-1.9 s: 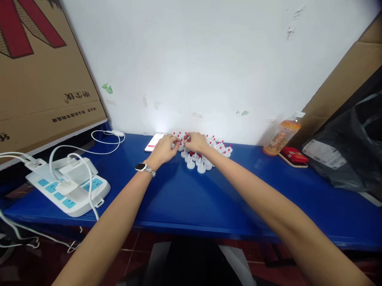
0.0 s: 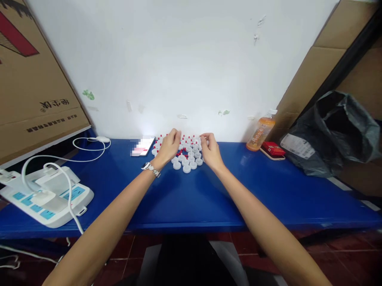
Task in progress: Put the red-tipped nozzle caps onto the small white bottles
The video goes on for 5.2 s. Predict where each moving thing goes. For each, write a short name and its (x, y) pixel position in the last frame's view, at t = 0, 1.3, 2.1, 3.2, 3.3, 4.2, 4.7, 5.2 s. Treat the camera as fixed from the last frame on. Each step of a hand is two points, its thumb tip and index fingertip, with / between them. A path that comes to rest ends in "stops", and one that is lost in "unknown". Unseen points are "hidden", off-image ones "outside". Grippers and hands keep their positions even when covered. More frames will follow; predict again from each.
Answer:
white nozzle cap: (187, 168) (184, 169) (176, 150) (197, 146) (195, 142) (204, 151) (207, 158) (207, 158)
left hand: (181, 131)/(181, 141) (164, 148)/(164, 149) (173, 145)/(172, 147) (196, 141)/(191, 147) (193, 135)/(187, 144) (193, 157)/(192, 156) (189, 155)/(187, 156) (191, 154)/(187, 157)
right hand: (202, 138)/(200, 138) (183, 167)/(181, 160) (171, 153)/(171, 147) (192, 138)/(196, 147) (196, 134)/(195, 139) (204, 150)/(203, 151) (204, 147)/(202, 145) (199, 146)/(200, 144)

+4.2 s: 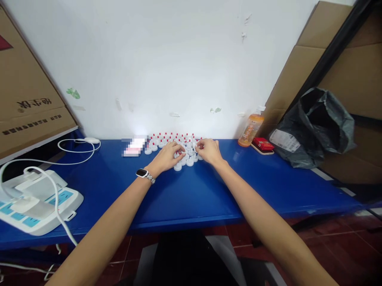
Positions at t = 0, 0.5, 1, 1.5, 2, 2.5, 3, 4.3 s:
white nozzle cap: (198, 149) (201, 156) (201, 156) (201, 156) hidden hidden hidden hidden
white nozzle cap: hidden hidden hidden hidden (186, 142) (187, 145) (184, 146) (194, 147)
left hand: (186, 155)/(185, 154) (182, 153)/(180, 154) (184, 152)/(181, 155) (184, 152)/(181, 155) (186, 150)/(183, 149) (184, 147)/(183, 150) (182, 141)/(178, 150) (178, 149)/(176, 151)
right hand: (197, 147)/(197, 149) (197, 145)/(195, 143) (192, 144)/(193, 142) (192, 148)/(195, 145) (183, 138)/(183, 133) (184, 138)/(185, 141) (182, 142)/(185, 145) (194, 146)/(192, 146)

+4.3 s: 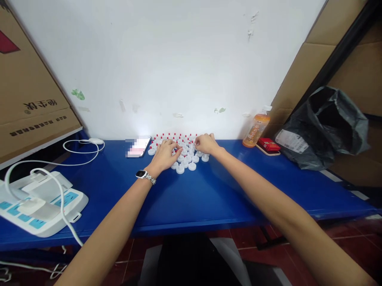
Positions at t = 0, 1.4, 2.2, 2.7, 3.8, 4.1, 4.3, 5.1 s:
white nozzle cap: hidden (188, 147) (186, 143) (191, 145) (192, 150) (187, 144) (186, 144) (199, 145)
left hand: (182, 150)/(180, 152) (187, 146)/(186, 148) (184, 139)/(183, 148) (187, 141)/(186, 147) (189, 144)/(185, 153) (183, 135)/(181, 149) (183, 133)/(181, 147) (179, 143)/(179, 143)
right hand: (198, 146)/(196, 146) (189, 139)/(188, 143) (185, 143)/(181, 141) (190, 133)/(189, 144) (188, 140)/(192, 148) (185, 145)/(184, 141) (186, 146)/(181, 142) (195, 142)/(196, 143)

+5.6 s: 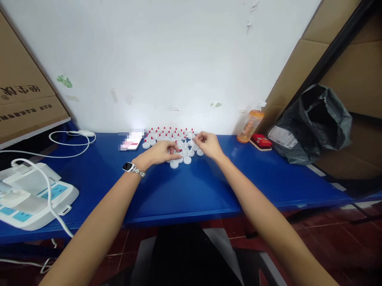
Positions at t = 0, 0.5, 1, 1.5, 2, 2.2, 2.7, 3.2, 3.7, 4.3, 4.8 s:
white nozzle cap: hidden hidden hidden hidden (180, 138) (186, 142) (190, 143) (194, 138) (193, 140) hidden hidden
left hand: (182, 158)/(178, 155) (173, 154)/(173, 154) (167, 143)/(167, 145) (166, 139)/(166, 142) (170, 133)/(171, 135) (180, 138)/(179, 139) (190, 146)/(187, 149) (174, 135)/(174, 136) (169, 137)/(170, 141) (165, 137)/(164, 139) (165, 138)/(165, 140)
right hand: (195, 140)/(196, 142) (192, 154)/(191, 153) (180, 138)/(181, 136) (172, 137)/(174, 137) (181, 132)/(178, 132) (183, 132)/(181, 134) (182, 133)/(186, 141) (192, 132)/(194, 135) (192, 136)/(192, 137) (172, 134)/(173, 136) (175, 135)/(175, 134)

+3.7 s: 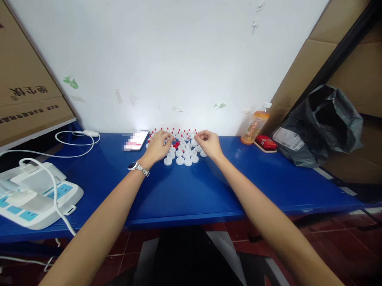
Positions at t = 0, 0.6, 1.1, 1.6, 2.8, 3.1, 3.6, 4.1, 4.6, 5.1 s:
white nozzle cap: hidden hidden hidden hidden (167, 140) (168, 142) (185, 137) (184, 137) (195, 138) hidden
left hand: (173, 138)/(173, 142) (168, 138)/(168, 140) (169, 139)/(169, 141) (169, 138)/(169, 140) (151, 140)/(151, 139) (152, 144)/(152, 144) (183, 133)/(181, 136) (180, 129)/(178, 142) (176, 134)/(175, 134) (183, 150)/(180, 151)
right hand: (195, 137)/(196, 138) (176, 135)/(176, 137) (179, 136)/(178, 135) (182, 150)/(182, 150) (165, 137)/(167, 139) (166, 137)/(167, 142) (187, 131)/(187, 136) (183, 138)/(183, 136) (192, 136)/(191, 135) (187, 142)/(186, 141)

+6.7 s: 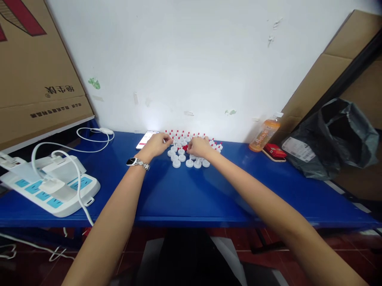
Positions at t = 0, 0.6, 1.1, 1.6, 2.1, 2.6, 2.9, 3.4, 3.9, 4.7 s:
white nozzle cap: hidden hidden hidden hidden hidden hidden (206, 162) (199, 160) (197, 148) (200, 135)
small red tip: hidden hidden hidden hidden hidden hidden hidden hidden (176, 148) (190, 131)
left hand: (173, 141)/(172, 145) (176, 146)/(175, 147) (180, 150)/(180, 150) (184, 153)/(185, 154) (182, 146)/(183, 145) (193, 155)/(186, 155) (185, 162)/(177, 158) (181, 156)/(174, 155) (181, 150)/(172, 152) (191, 130)/(188, 134)
right hand: (190, 150)/(190, 152) (188, 151)/(188, 152) (186, 143)/(187, 145) (193, 152)/(192, 153) (202, 144)/(201, 146) (204, 151)/(203, 152) (209, 160)/(204, 155) (197, 163)/(196, 158) (196, 149)/(195, 147) (200, 129)/(197, 130)

